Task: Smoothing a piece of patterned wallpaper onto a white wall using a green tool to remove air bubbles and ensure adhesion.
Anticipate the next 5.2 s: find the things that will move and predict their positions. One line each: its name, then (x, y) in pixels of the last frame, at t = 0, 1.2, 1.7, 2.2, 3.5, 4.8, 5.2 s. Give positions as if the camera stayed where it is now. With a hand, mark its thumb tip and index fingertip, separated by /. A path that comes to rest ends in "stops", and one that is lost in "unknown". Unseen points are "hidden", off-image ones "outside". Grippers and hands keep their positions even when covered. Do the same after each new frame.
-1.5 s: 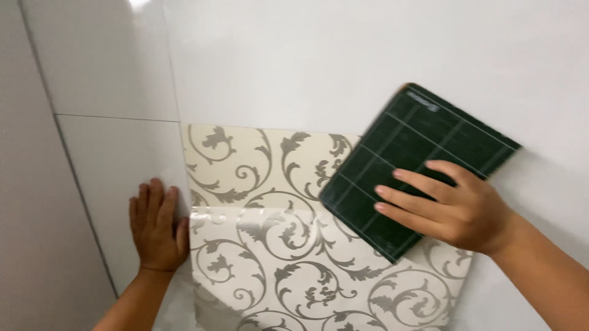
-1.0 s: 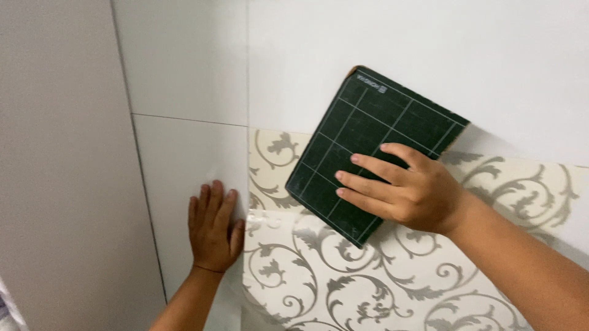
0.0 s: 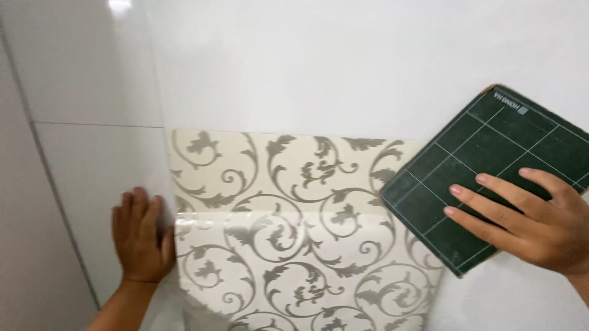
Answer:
dark green gridded board: (492, 177) (285, 155) (335, 146) (524, 179) outside outside outside
cream scroll-patterned wallpaper sheet: (308, 234) (308, 234) (308, 234) (308, 234) (308, 234) (313, 247) (313, 248)
left hand: (169, 227)/(156, 199) (167, 225)/(154, 198) (166, 225)/(152, 200) (176, 237)/(137, 201) (187, 235)/(150, 203) (194, 246)/(146, 205) (195, 248)/(148, 207)
right hand: (467, 215)/(447, 209) (264, 191)/(255, 193) (327, 177)/(313, 171) (496, 211)/(506, 180) (563, 269)/(556, 258) (443, 256)/(502, 275) (442, 261)/(501, 281)

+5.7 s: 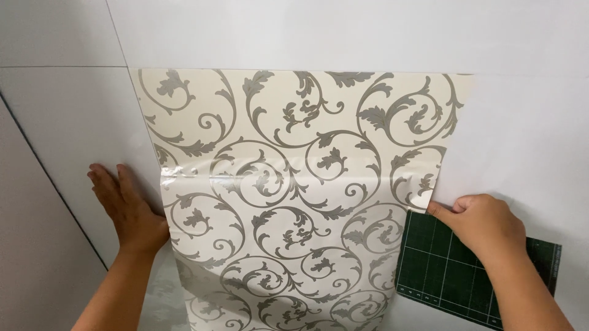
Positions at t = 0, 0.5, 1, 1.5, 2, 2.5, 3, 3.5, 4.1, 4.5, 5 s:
dark green gridded board: (476, 274) (468, 280) (467, 282) (461, 285) (459, 289) (460, 291) (476, 282) (394, 270) (477, 224) (448, 175) (299, 138)
cream scroll-patterned wallpaper sheet: (296, 188) (296, 189) (295, 190) (294, 191) (296, 193) (296, 195) (299, 190) (299, 190) (299, 190) (299, 190) (270, 212)
left hand: (182, 200)/(117, 165) (183, 205)/(118, 170) (184, 208)/(120, 170) (183, 212)/(120, 178) (183, 215)/(123, 181) (177, 216)/(128, 187) (231, 262)/(225, 244) (351, 289)/(357, 272) (277, 267)/(276, 242) (157, 253)/(152, 245) (181, 238)/(190, 236)
right hand: (425, 206)/(474, 220) (418, 215)/(466, 230) (418, 220)/(462, 235) (415, 222)/(457, 239) (412, 226)/(456, 243) (413, 228)/(453, 245) (525, 246)/(510, 255) (438, 262)/(432, 267) (455, 257)/(471, 251) (414, 206)/(443, 180) (277, 174)/(297, 156)

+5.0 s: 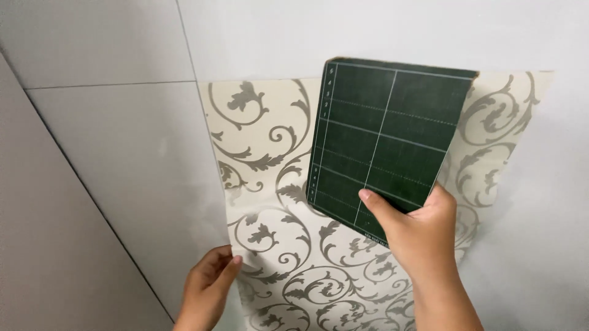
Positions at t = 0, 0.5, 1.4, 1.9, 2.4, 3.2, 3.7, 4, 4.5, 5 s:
dark green gridded board: (387, 152) (379, 140) (545, 143) outside (553, 261) (476, 278) (482, 281) (479, 280) (477, 276) (476, 275)
cream scroll-patterned wallpaper sheet: (336, 225) (339, 213) (360, 195) (360, 196) (354, 194) (346, 192) (348, 192) (346, 190) (350, 189) (351, 185)
left hand: (238, 257)/(244, 254) (246, 248)/(250, 255) stops
right hand: (365, 192)/(382, 171) (367, 184)/(386, 164) (517, 180)/(553, 159) outside (563, 241)/(506, 240) (479, 255)/(466, 253) (484, 261)/(461, 248) stops

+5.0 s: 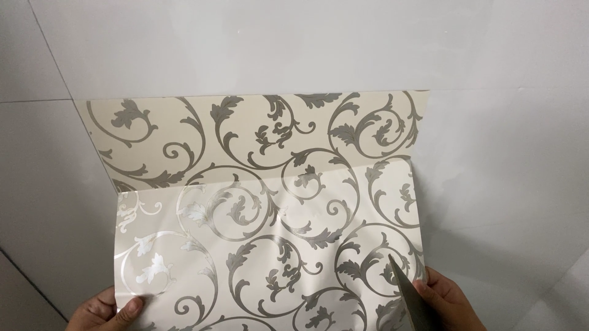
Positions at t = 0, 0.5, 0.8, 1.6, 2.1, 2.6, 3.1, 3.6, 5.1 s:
dark green gridded board: (412, 302) (411, 306) (411, 298) (338, 109) (335, 154) (351, 127) (428, 136) (430, 139) (446, 132)
cream scroll-patterned wallpaper sheet: (279, 210) (278, 219) (281, 219) (280, 223) (276, 220) (276, 215) (278, 213) (281, 212) (281, 208)
left hand: (143, 302)/(150, 283) (152, 299)/(160, 290) (149, 275)/(162, 265) (162, 274)/(164, 267) (161, 270)/(161, 262) (175, 288)/(170, 277) (165, 305)/(160, 282) (149, 320)/(157, 293) (126, 301)/(122, 279)
right hand: (415, 282)/(396, 273) (411, 284)/(394, 274) (418, 268)/(401, 254) (356, 126)/(394, 78) (350, 162)/(379, 123) (369, 143)/(401, 100) (442, 151)/(495, 122) (444, 152)/(493, 122) (456, 150)/(490, 127)

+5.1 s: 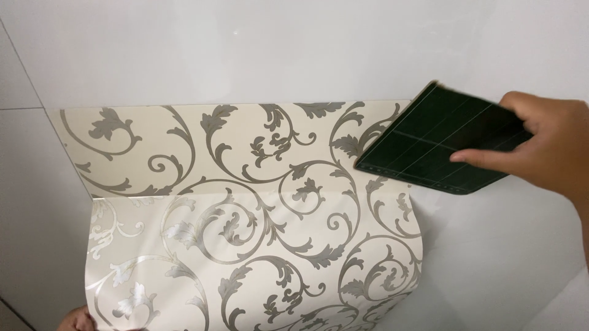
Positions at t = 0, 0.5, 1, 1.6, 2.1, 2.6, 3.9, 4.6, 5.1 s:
dark green gridded board: (444, 141) (455, 149) (434, 302) (433, 289) (419, 297) (451, 275) (64, 71) (148, 206) (166, 257)
cream scroll-patterned wallpaper sheet: (270, 219) (268, 221) (267, 224) (262, 211) (263, 217) (265, 225) (258, 230) (250, 236) (255, 237)
right hand: (454, 160)/(489, 136) (468, 159)/(476, 136) (415, 261)/(403, 264) (415, 257)/(418, 272) (412, 259)/(400, 267) (497, 223)/(476, 235) (46, 83)/(157, 53) (181, 243)/(105, 212) (198, 295)/(124, 260)

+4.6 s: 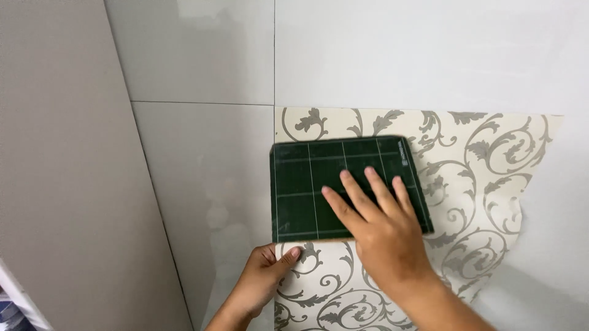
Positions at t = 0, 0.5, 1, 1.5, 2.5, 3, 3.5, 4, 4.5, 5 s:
dark green gridded board: (348, 188) (341, 228) (352, 215) (353, 225) (407, 225) (421, 209) (456, 201) (484, 200) (509, 211) (504, 241)
cream scroll-patterned wallpaper sheet: (400, 219) (405, 219) (403, 221) (399, 223) (392, 219) (389, 216) (388, 220) (381, 217) stops
left hand: (299, 249)/(306, 258) (299, 258)/(308, 256) (299, 253)/(306, 254) (298, 257)/(307, 254) (295, 249)/(302, 253) (292, 248)/(299, 254) (304, 259)/(303, 254) (299, 262)/(296, 260) (295, 262)/(292, 255) (296, 260)/(290, 255)
right hand: (366, 218)/(325, 191) (358, 259)/(321, 227) (365, 239)/(333, 214) (371, 256)/(335, 225) (420, 253)/(392, 222) (435, 236)/(409, 209) (472, 232)/(447, 201) (502, 228)/(474, 201) (513, 229)/(499, 210) (497, 256)/(493, 236)

